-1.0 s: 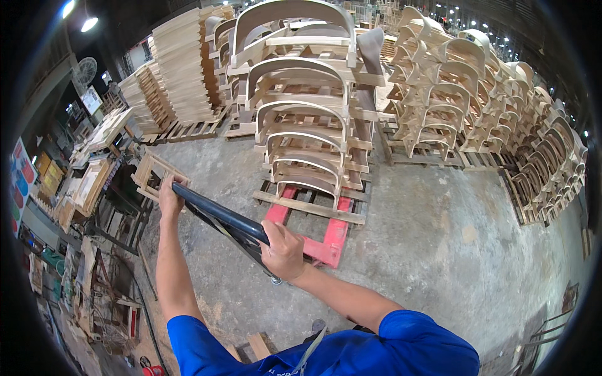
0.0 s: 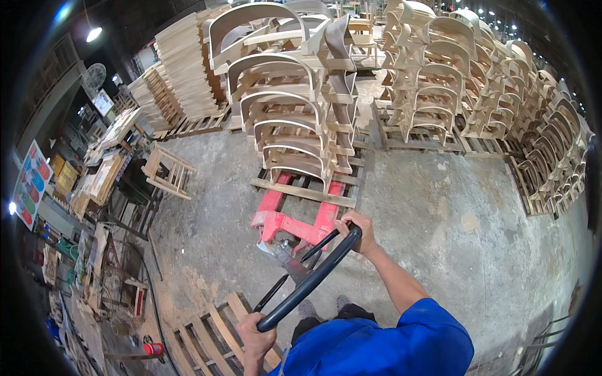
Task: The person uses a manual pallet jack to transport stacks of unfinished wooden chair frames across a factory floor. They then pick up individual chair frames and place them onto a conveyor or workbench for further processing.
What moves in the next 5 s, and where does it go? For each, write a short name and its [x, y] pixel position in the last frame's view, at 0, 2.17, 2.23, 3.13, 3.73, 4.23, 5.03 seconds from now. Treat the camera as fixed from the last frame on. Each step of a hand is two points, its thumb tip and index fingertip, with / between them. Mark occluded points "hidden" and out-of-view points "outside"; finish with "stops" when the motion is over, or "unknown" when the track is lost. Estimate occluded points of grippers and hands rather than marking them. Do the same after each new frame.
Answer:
red manual pallet jack: [296, 235] [309, 276] [306, 274] [238, 244] [226, 225] [208, 222] [205, 222]
pallet stacked with wooden chair frames: [292, 113] [301, 141] [301, 139] [256, 131] [245, 116] [226, 130] [220, 125]
left hand: [269, 321]/[266, 323] [232, 366]/[214, 365] [220, 364]/[204, 364] [128, 217]/[124, 219] [159, 165]/[154, 172] [203, 151]/[198, 154] [161, 214]/[158, 220]
right hand: [336, 221]/[343, 224] [223, 221]/[229, 219] [218, 223]/[223, 221] [181, 232]/[173, 219] [164, 235]/[169, 224] [156, 239]/[162, 222] [210, 232]/[216, 231]

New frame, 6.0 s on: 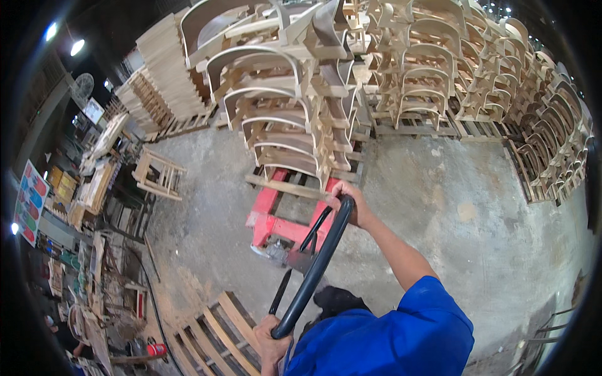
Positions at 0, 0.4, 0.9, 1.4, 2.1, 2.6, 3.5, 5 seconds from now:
red manual pallet jack: [290, 235] [317, 235] [315, 214] [304, 227] [291, 238] [280, 247] [361, 212] [235, 261]
pallet stacked with wooden chair frames: [282, 99] [301, 92] [299, 83] [293, 92] [282, 114] [274, 116] [334, 85] [212, 160]
left hand: [288, 325]/[281, 330] [227, 316]/[222, 316] [153, 260]/[156, 267] [155, 224]/[157, 229] [180, 183]/[177, 188] [176, 219]/[178, 225] [285, 312]/[279, 312] [284, 291]/[265, 273]
right hand: [327, 200]/[335, 198] [304, 202]/[306, 190] [259, 201]/[257, 186] [254, 209]/[254, 197] [238, 249]/[234, 237] [268, 225]/[266, 214] [354, 200]/[359, 203] [288, 127]/[294, 135]

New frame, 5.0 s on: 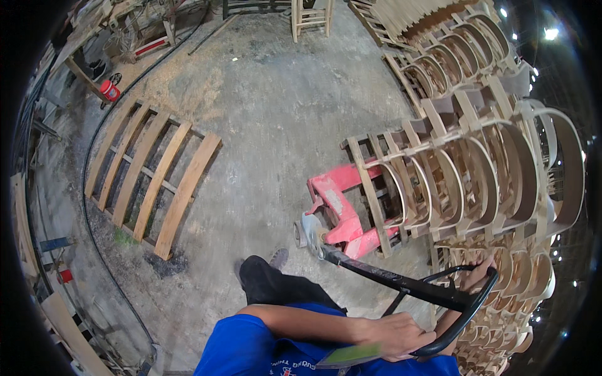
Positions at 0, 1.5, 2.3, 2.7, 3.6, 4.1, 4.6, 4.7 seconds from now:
red manual pallet jack: [337, 218] [420, 256] [394, 273] [388, 285] [405, 283] [405, 292] [345, 270] [337, 270]
pallet stacked with wooden chair frames: [466, 179] [501, 195] [499, 197] [506, 203] [504, 200] [417, 194] stops
left hand: [405, 355]/[421, 340] [424, 195]/[439, 189] [447, 165]/[438, 155] [441, 179]/[430, 178] [447, 180]/[438, 179] [221, 285]/[214, 274] [194, 302]/[195, 299] [212, 308]/[215, 307]
right hand: [493, 257]/[486, 261] [438, 320]/[445, 321] [441, 310]/[450, 312] [434, 313]/[440, 316] [451, 304]/[457, 309] [450, 286]/[485, 282] [459, 279]/[489, 265] [472, 280]/[492, 262]

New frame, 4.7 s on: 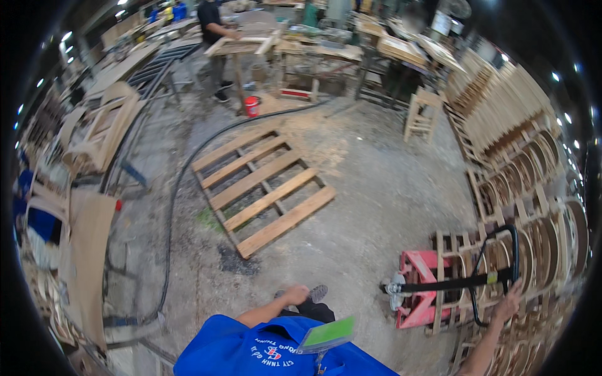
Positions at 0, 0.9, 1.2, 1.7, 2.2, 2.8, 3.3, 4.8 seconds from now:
left hand: [308, 292]/[307, 294] [220, 258]/[222, 261] [182, 253]/[184, 256] [153, 228]/[155, 231] [137, 169]/[139, 171] [144, 136]/[144, 141] [149, 121]/[148, 126] [195, 42]/[195, 46]
right hand: [511, 295]/[524, 275] [427, 222]/[431, 218] [274, 248]/[281, 243] [223, 233]/[226, 237] [186, 183]/[189, 187] [175, 141]/[177, 148] [177, 125]/[179, 128] [213, 55]/[214, 58]

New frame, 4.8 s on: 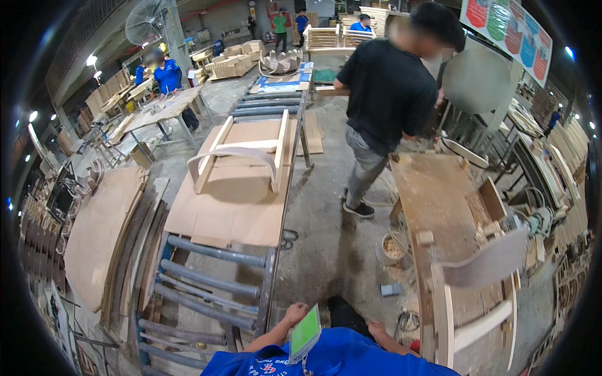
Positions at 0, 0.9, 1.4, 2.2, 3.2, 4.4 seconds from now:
H-shaped wooden chair frame: hidden [324, 30] [324, 30] [324, 30] [324, 30] [338, 33]
left hand: [313, 302]/[313, 304] [320, 157]/[318, 162] [317, 140]/[315, 147] [325, 105]/[324, 107] [316, 42]/[316, 43] [317, 42]/[316, 43]
right hand: [369, 320]/[369, 322] [354, 185]/[355, 188] [351, 151]/[351, 155] [362, 117]/[362, 119] [356, 61]/[355, 62] [350, 44]/[355, 41]

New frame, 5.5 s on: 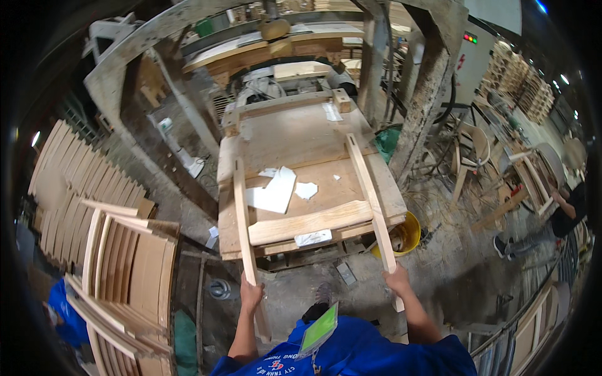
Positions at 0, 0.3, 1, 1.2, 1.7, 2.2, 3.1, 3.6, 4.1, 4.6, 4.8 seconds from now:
H-shaped wooden chair frame: [310, 223] [326, 220] [308, 222] stops
curved wooden backrest panel: hidden hidden outside outside hidden hidden [475, 275] [316, 137] [287, 128] [292, 133] [294, 134]
left hand: [264, 282]/[251, 267] [264, 268]/[248, 252] [438, 316]/[444, 310] [427, 351]/[433, 348] [421, 351]/[423, 348] outside/[431, 372] [385, 287]/[390, 254] [244, 180]/[232, 151] [236, 149]/[229, 138] [232, 156]/[224, 138] [238, 152]/[229, 136]
right hand: [383, 272]/[391, 265] [385, 301]/[395, 296] outside outside unknown

